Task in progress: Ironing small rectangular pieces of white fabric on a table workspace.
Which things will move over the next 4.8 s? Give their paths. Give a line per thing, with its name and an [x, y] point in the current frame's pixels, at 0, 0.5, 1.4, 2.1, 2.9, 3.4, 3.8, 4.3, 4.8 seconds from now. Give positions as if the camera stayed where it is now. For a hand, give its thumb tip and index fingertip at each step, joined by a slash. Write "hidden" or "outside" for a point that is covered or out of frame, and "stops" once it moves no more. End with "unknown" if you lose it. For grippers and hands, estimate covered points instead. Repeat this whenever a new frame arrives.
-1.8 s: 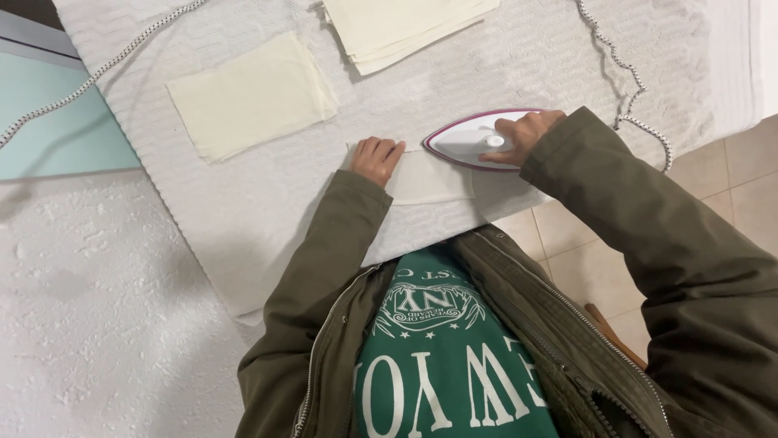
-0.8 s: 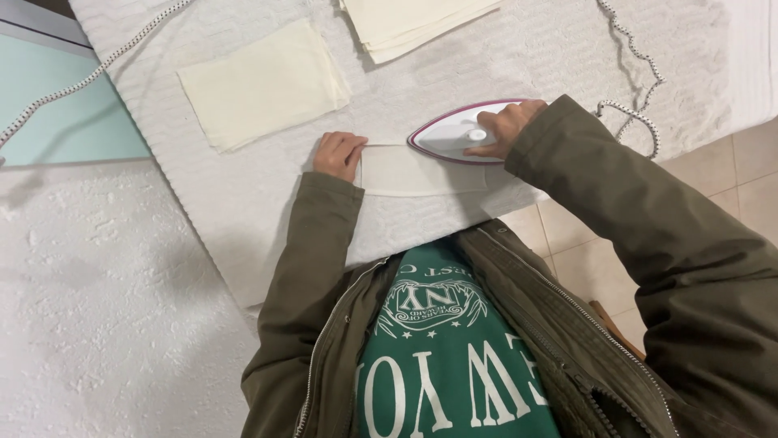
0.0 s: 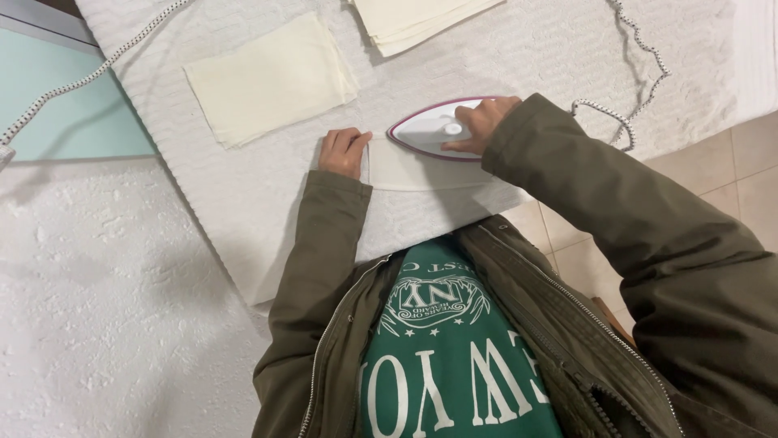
white and magenta iron: [453, 128] [430, 127] [419, 126] [417, 127] [419, 125] [443, 129] [483, 134] [535, 143] [501, 164]
left hand: [358, 148]/[368, 135] [341, 152]/[351, 130] [338, 150]/[349, 131] [340, 149]/[350, 137] [339, 151]/[350, 138] [346, 156]/[363, 121] [349, 159]/[373, 129] [350, 168]/[372, 131] [456, 157]/[443, 117]
right hand: [443, 149]/[468, 126] [420, 146]/[445, 125] [408, 142]/[431, 120] [415, 143]/[431, 112] [406, 131]/[436, 116] [435, 142]/[459, 124] [476, 147]/[499, 129] [526, 149]/[551, 135] [506, 168]/[518, 170]

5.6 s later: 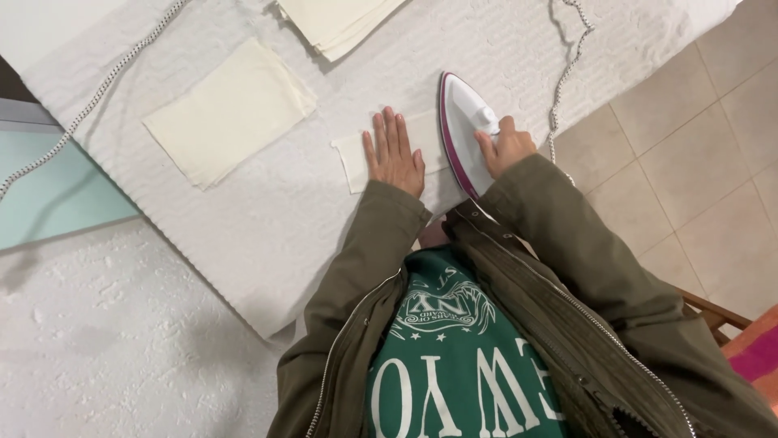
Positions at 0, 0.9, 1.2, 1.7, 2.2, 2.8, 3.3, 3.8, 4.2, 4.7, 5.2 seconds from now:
white and magenta iron: [474, 134] [465, 138] [416, 139] [365, 150] [361, 152] [404, 137] [518, 102] [589, 60] stops
small rectangular white fabric piece: [391, 153] [391, 153] [391, 153] [391, 153] [391, 153] [391, 153] [391, 153] [398, 162] [392, 152] outside outside
left hand: [419, 151]/[395, 114] [384, 153]/[358, 122] [357, 156]/[331, 125] [304, 170]/[298, 140] [301, 170]/[294, 139] [367, 149]/[347, 114] [349, 147]/[338, 125] [343, 153]/[335, 148] [338, 142]/[327, 128] outside [273, 74]/[250, 79]
right hand: [477, 131]/[493, 135] [474, 136]/[491, 137] [420, 134]/[440, 135] [367, 150]/[388, 143] [365, 152]/[387, 143] [409, 137]/[427, 138] [523, 90]/[548, 82] [462, 111]/[461, 95] [448, 111]/[446, 100] outside [491, 34]/[501, 1]

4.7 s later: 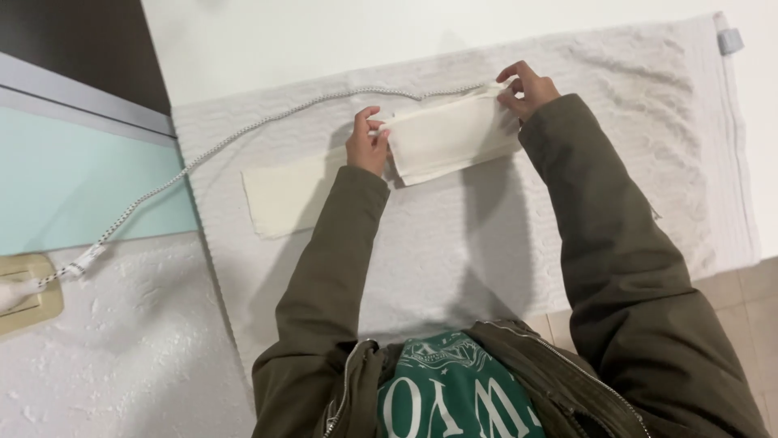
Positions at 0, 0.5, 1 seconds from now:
left hand: [387, 132]/[377, 110] [372, 183]/[354, 182] [363, 168]/[359, 169]
right hand: [499, 99]/[504, 83] [554, 208]/[566, 190] [632, 239]/[666, 224]

